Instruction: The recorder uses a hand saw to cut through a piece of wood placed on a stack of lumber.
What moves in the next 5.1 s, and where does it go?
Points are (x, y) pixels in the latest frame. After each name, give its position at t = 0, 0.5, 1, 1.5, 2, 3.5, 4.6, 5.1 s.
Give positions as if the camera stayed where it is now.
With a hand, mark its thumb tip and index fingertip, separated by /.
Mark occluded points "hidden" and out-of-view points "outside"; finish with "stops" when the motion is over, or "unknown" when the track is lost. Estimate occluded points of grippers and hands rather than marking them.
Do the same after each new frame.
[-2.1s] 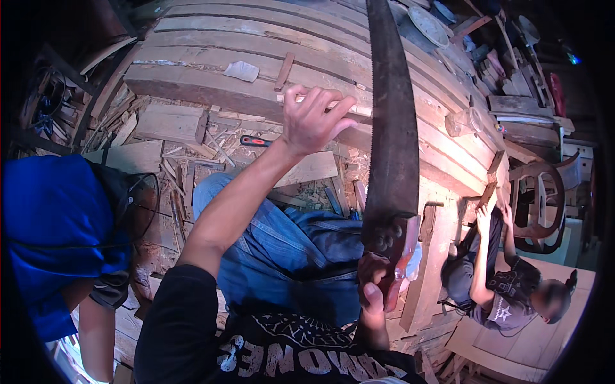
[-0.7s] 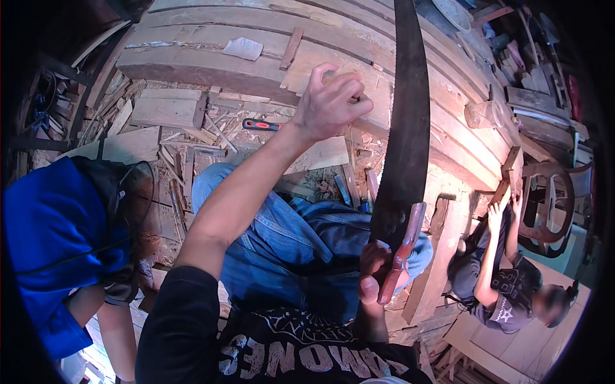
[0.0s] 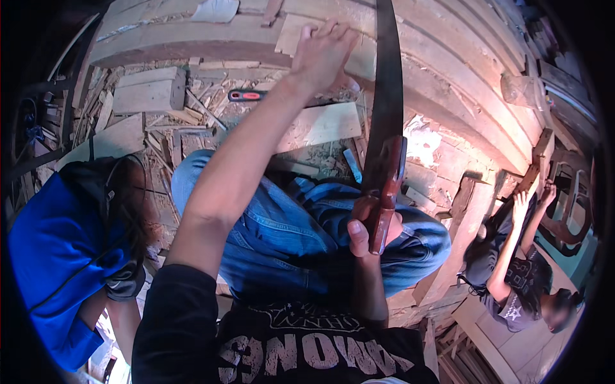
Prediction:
hand saw with red-brown handle: (387, 110) (370, 110) (374, 106) (378, 98) (374, 102) (386, 96) (410, 88) (415, 85)
small pale wooden board: (329, 46) (318, 49) (320, 47) (324, 46) (320, 44) (323, 43) (335, 37) (339, 38)
left hand: (353, 79)/(354, 35) (342, 66)/(347, 24) (347, 71)/(345, 26) (351, 71)/(352, 33) (349, 70)/(346, 35) (361, 76)/(341, 41) (353, 45)/(346, 42) (360, 39)/(354, 41)
right hand: (345, 223)/(361, 216) (337, 215)/(352, 209) (347, 187)/(352, 189) (354, 190)/(355, 195) (350, 189)/(353, 193) (363, 189)/(372, 202) (368, 195)/(385, 198) (374, 194)/(392, 200)

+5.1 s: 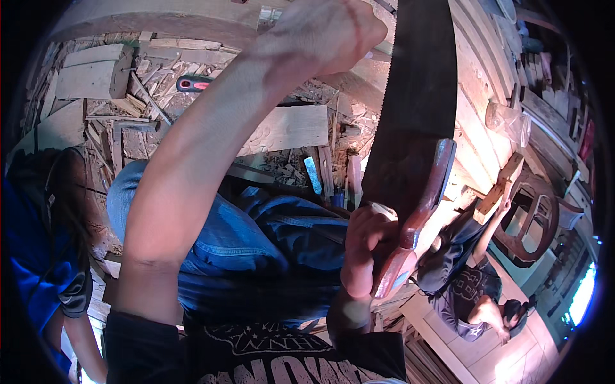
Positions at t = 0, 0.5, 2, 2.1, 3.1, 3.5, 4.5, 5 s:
hand saw with red-brown handle: (417, 115) (413, 110) (414, 116) (409, 107) (404, 106) (397, 110) (421, 104) (404, 117)
right hand: (344, 237)/(364, 247) (351, 233)/(362, 237) (349, 243)/(360, 243) (345, 232)/(355, 234) (337, 221)/(350, 231) (338, 230)/(351, 236) (350, 224)/(371, 232) (351, 236)/(368, 242)

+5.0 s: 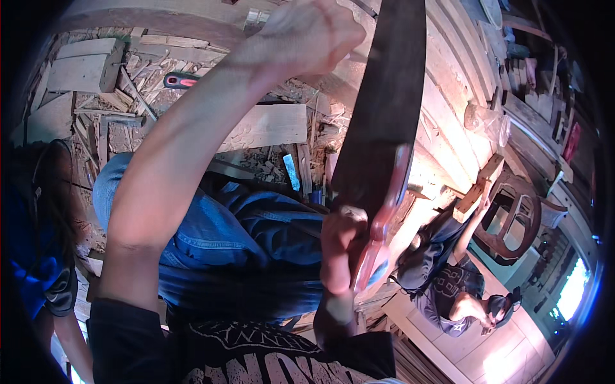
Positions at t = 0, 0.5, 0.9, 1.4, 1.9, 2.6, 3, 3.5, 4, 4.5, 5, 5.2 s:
hand saw with red-brown handle: (384, 115) (398, 99) (391, 97) (392, 120) (379, 111) (382, 116) (384, 128) (373, 141) (387, 108) (393, 131) (396, 155) (402, 132)
left hand: (344, 45)/(339, 42) (343, 46)/(339, 43) (341, 43)/(337, 37) (343, 45)/(340, 41) (346, 33)/(337, 25) (347, 37)/(334, 23) (343, 41)/(340, 21) (343, 40)/(345, 24) (351, 43)/(347, 26) (350, 47)/(351, 30) (344, 46)/(340, 27) (345, 45)/(342, 27)
right hand: (332, 228)/(348, 235) (368, 219)/(369, 226) (329, 220)/(354, 230) (324, 229)/(339, 236) (324, 214)/(339, 224) (325, 245)/(343, 249) (330, 257)/(346, 261) (325, 274)/(343, 281) (329, 237)/(345, 249) (333, 255)/(346, 264) (350, 272)/(364, 289) (346, 244)/(359, 262)

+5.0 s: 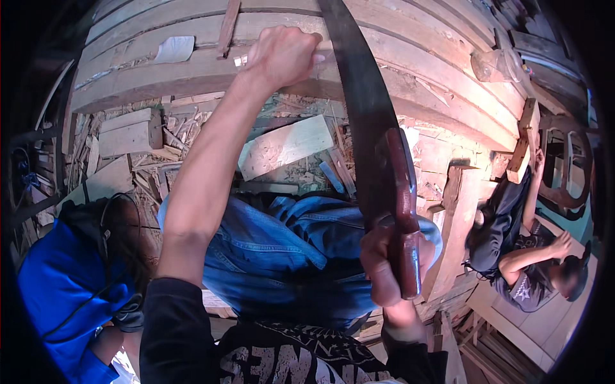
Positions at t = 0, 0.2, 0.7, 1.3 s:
hand saw with red-brown handle: (370, 115) (363, 94) (375, 103) (374, 116)
left hand: (320, 54)/(311, 40) (319, 53)/(312, 40) (324, 61)/(314, 48) (323, 63)/(313, 53)
right hand: (369, 232)/(386, 248) (357, 207)/(375, 221) (361, 222)/(379, 236) (367, 231)/(381, 244)

